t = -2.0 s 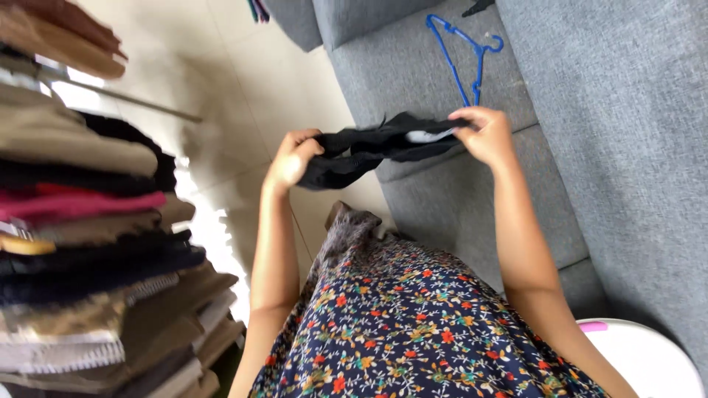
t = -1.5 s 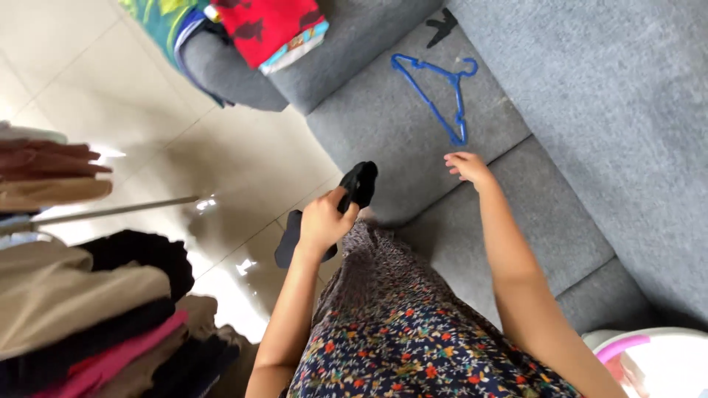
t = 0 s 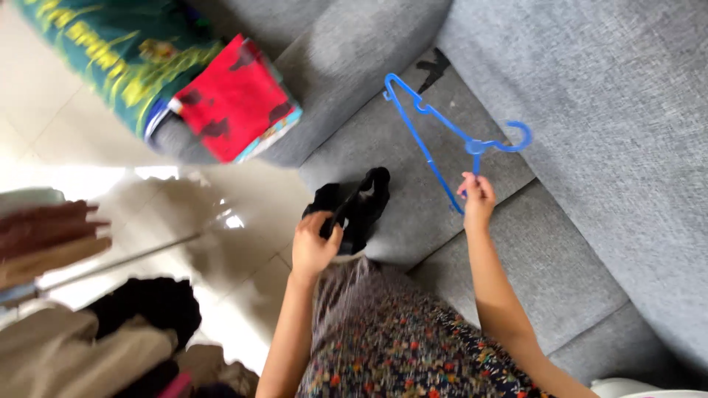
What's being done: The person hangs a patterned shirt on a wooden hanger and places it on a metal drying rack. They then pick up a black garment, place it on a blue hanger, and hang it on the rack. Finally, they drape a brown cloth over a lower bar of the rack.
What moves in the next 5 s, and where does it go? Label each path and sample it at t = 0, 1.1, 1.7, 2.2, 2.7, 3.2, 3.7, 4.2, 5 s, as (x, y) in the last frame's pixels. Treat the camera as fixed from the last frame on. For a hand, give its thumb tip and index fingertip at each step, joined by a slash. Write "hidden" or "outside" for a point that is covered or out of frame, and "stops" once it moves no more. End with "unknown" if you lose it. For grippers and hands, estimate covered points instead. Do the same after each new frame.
black garment: (352, 212) outside outside outside outside outside (46, 364) (15, 356) outside
blue plastic hanger: (448, 142) (164, 276) (146, 339) (55, 359) (29, 364) (21, 361) (12, 373) outside outside
left hand: (337, 224)/(334, 215) outside outside outside outside outside (87, 390)/outside (11, 376)/(5, 377) outside
right hand: (471, 174)/(465, 173) (160, 254)/(174, 268) (121, 331)/(148, 322) (12, 366)/(51, 350) (20, 371)/(17, 358) (1, 371)/(16, 354) outside outside outside

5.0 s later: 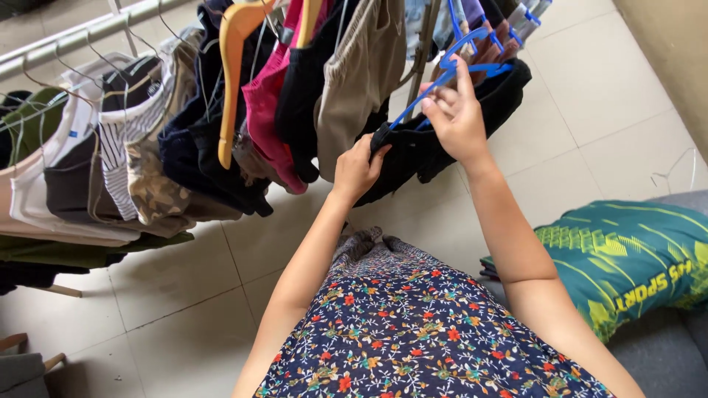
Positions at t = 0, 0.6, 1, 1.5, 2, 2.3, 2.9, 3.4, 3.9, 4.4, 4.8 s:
black garment: (431, 133) (385, 82) (407, 41) (411, 46) (404, 54) (399, 61) (389, 48) (395, 49) (401, 55) stops
blue plastic hanger: (440, 83) outside outside outside outside outside outside outside outside outside hidden
left hand: (386, 148)/(378, 135) (365, 62)/(359, 74) (387, 30)/(367, 52) (381, 59)/(377, 48) (383, 94)/(377, 83) (386, 106)/(384, 92) (353, 80)/(346, 76) (367, 76)/(361, 64) (340, 150)/(320, 148) (298, 284)/(277, 308) (293, 386)/outside
right hand: (425, 101)/(452, 57) (436, 2)/outside outside outside (405, 30)/(397, 12) (397, 41)/(392, 38) (385, 30)/(389, 22) (390, 36)/(393, 26) (399, 50)/(403, 14) (314, 187)/(284, 174) (252, 285)/(210, 290)

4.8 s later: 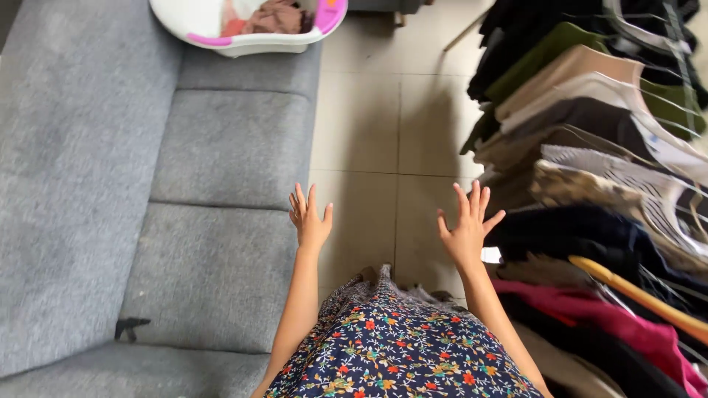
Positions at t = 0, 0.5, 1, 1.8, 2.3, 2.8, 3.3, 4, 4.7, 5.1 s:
brown cloth: (274, 18) (274, 18) (274, 18) (287, 33) outside outside outside (266, 130) (396, 282) (390, 381)
left hand: (331, 206)/(314, 186) (311, 148)/(292, 131) (308, 83)/(292, 72) (252, 55)/(246, 54) (246, 31)/(249, 39) (247, 5)/(266, 16) (253, 6)/(240, 9) (298, 117)/(285, 140) (411, 259)/(420, 273) (422, 309)/(422, 308)
right hand: (439, 216)/(456, 185) (400, 116)/(406, 85) (359, 50)/(359, 41) (292, 67)/(297, 64) outside outside outside (266, 106)/(247, 128) (358, 300)/(352, 325) outside

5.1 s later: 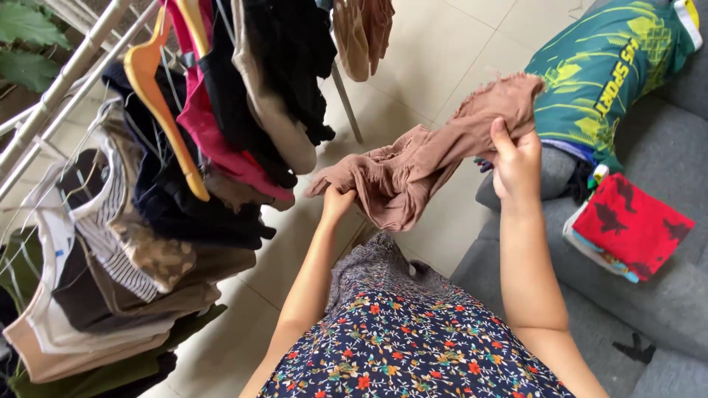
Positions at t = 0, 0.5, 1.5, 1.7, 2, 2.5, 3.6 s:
brown cloth: (420, 160) outside outside outside outside outside outside
left hand: (357, 190)/(355, 191) (432, 67)/(422, 38) outside outside outside outside outside
right hand: (497, 118)/(502, 109) outside outside outside outside outside outside

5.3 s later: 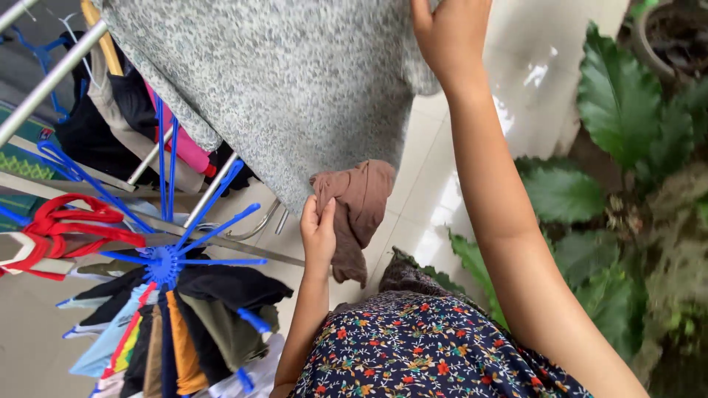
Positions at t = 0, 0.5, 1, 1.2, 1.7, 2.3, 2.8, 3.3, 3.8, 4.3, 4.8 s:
brown cloth: (354, 210) (350, 118) (344, 80) (360, 65) outside outside outside outside outside outside (444, 12)
grey patterned shirt on a wooden hanger: (288, 77) (297, 21) (284, 40) (305, 13) outside outside outside outside outside stops
left hand: (330, 199)/(332, 200) (325, 128)/(327, 132) (328, 92)/(328, 99) (343, 77)/(338, 83) outside outside outside unknown
right hand: outside/(449, 26) outside outside outside outside outside outside outside outside outside (421, 34)/(415, 35)

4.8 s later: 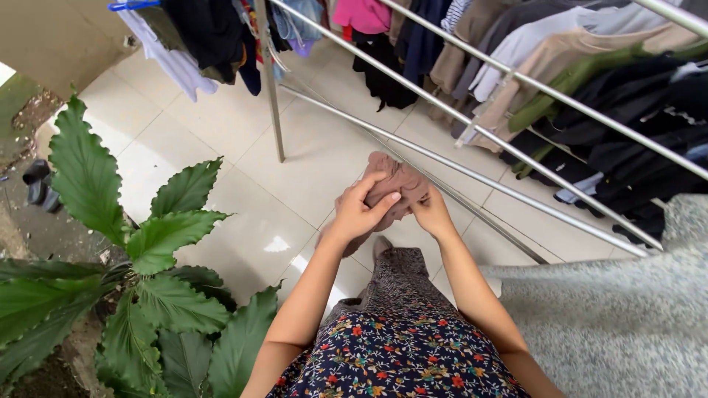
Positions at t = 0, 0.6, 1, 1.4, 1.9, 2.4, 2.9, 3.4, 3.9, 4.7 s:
brown cloth: (389, 190) (417, 107) (376, 123) (423, 75) (431, 106) (416, 78) (426, 85) (408, 115) (412, 121) (412, 121)
long metal rod: (465, 171) (465, 171) (465, 171) (465, 171) (465, 171) (465, 171) (465, 171) (465, 171) (447, 160) (307, 100)
left hand: (398, 197)/(390, 176) (388, 152)/(373, 127) (367, 121)/(367, 112) (372, 74)/(370, 69) (376, 116)/(376, 115) (407, 95)/(395, 92) (405, 79)/(395, 80) (415, 129)/(407, 124) (371, 123)/(364, 111) (262, 81)/(265, 73)
right hand: (408, 193)/(406, 186) (428, 109)/(429, 104) (418, 125)/(421, 123) (433, 89)/(437, 94) (458, 98)/(460, 109) (441, 63)/(434, 62) (459, 64)/(468, 66) (417, 153)/(424, 147) (402, 145)/(411, 145) (266, 91)/(280, 86)

